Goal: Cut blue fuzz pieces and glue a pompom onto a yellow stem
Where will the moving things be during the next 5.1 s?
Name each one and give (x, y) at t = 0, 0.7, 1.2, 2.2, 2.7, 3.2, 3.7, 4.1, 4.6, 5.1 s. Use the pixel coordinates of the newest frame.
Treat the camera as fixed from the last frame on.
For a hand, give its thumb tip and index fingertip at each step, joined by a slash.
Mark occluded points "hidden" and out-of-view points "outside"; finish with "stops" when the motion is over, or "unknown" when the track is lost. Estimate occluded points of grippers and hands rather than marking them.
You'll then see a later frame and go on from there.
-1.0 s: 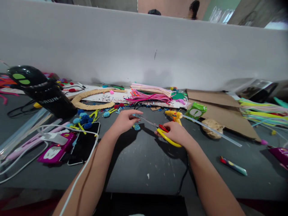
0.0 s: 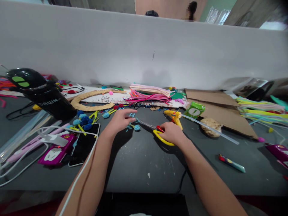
yellow and red scissors: (157, 130) (160, 125) (160, 126) (158, 128) (158, 129) (155, 130) (160, 126) stops
left hand: (136, 119)/(137, 113) (132, 116)/(131, 115) (136, 117)/(136, 111) (140, 120)/(142, 115) (140, 121)/(142, 116) (138, 122)/(140, 117) (124, 123)/(132, 114) (130, 116)/(130, 115) (136, 116)/(135, 116) (137, 117)/(137, 113)

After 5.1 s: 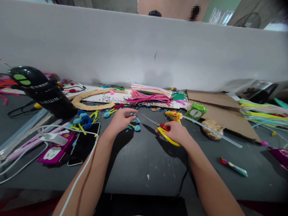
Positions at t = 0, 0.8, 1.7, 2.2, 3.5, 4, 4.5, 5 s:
yellow and red scissors: (161, 128) (160, 129) (159, 129) (153, 131) (159, 125) (160, 123) (159, 126) (159, 126)
left hand: (137, 117)/(138, 113) (139, 120)/(142, 115) (140, 122)/(143, 117) (135, 121)/(140, 116) (137, 119)/(138, 119) (136, 115)/(137, 116) (137, 111)/(140, 108) (138, 114)/(141, 108)
right hand: (157, 131)/(168, 135) (156, 134)/(166, 137) (156, 133)/(164, 137) (155, 134)/(160, 137) (158, 128)/(165, 132) (157, 126)/(166, 131) (155, 129)/(164, 133) (155, 129)/(165, 134)

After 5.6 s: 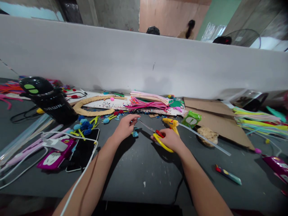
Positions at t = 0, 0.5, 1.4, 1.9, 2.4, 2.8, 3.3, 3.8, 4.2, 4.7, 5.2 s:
yellow and red scissors: (156, 133) (156, 133) (153, 133) (152, 133) (151, 134) stops
left hand: (136, 121)/(140, 118) (136, 121)/(141, 119) (135, 120)/(136, 116) (136, 116)/(134, 120) (136, 117)/(135, 121) (136, 117)/(134, 121) (136, 117)/(134, 121) (136, 117)/(134, 121) (136, 118)/(134, 121) (133, 115)/(137, 109) (133, 117)/(135, 111)
right hand: (152, 137)/(161, 141) (152, 138)/(161, 142) (152, 138)/(157, 143) (150, 139)/(155, 142) (147, 141)/(154, 143) (147, 139)/(155, 143) (147, 138)/(154, 142) (147, 139)/(155, 142) (147, 139)/(155, 143) (146, 139)/(156, 144) (145, 139)/(154, 148)

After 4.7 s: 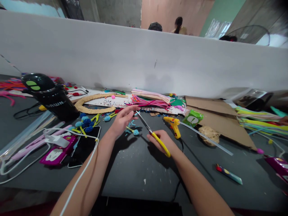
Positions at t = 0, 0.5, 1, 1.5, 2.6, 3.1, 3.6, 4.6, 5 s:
left hand: (134, 113)/(138, 107) (134, 115)/(136, 109) (135, 115)/(135, 109) (134, 114)/(135, 109) (135, 115)/(136, 111) (136, 115)/(137, 110) (136, 115)/(137, 110) (136, 125)/(138, 124) (137, 124)/(137, 125)
right hand: (147, 137)/(156, 143) (145, 137)/(154, 146) (145, 138)/(154, 145) (145, 138)/(153, 145) (145, 137)/(153, 145) (145, 137)/(153, 144) (145, 138)/(154, 144) (150, 132)/(158, 140) (149, 133)/(158, 140)

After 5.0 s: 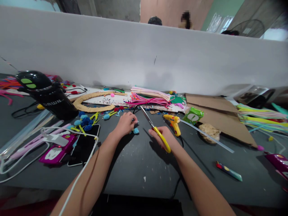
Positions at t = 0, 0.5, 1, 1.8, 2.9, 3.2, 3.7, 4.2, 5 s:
left hand: (137, 122)/(137, 123) (134, 113)/(134, 111) (137, 114)/(135, 110) (138, 116)/(135, 111) (138, 116)/(135, 111) (137, 115)/(135, 113) (139, 114)/(137, 118) stops

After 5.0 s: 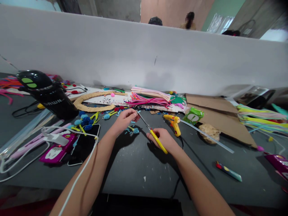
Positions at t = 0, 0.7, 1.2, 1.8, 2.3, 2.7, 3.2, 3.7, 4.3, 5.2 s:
light blue pipe cleaner piece: (139, 112) (138, 112) (138, 112) (136, 115) (136, 120) (140, 113) (139, 111) stops
left hand: (139, 113)/(138, 117) (139, 114)/(138, 117) (138, 114)/(138, 117) (138, 118)/(137, 121) (138, 122)/(136, 125) (139, 113)/(140, 110) (139, 112)/(140, 110) (138, 112)/(139, 110) (139, 113)/(140, 110) (138, 112)/(137, 111)

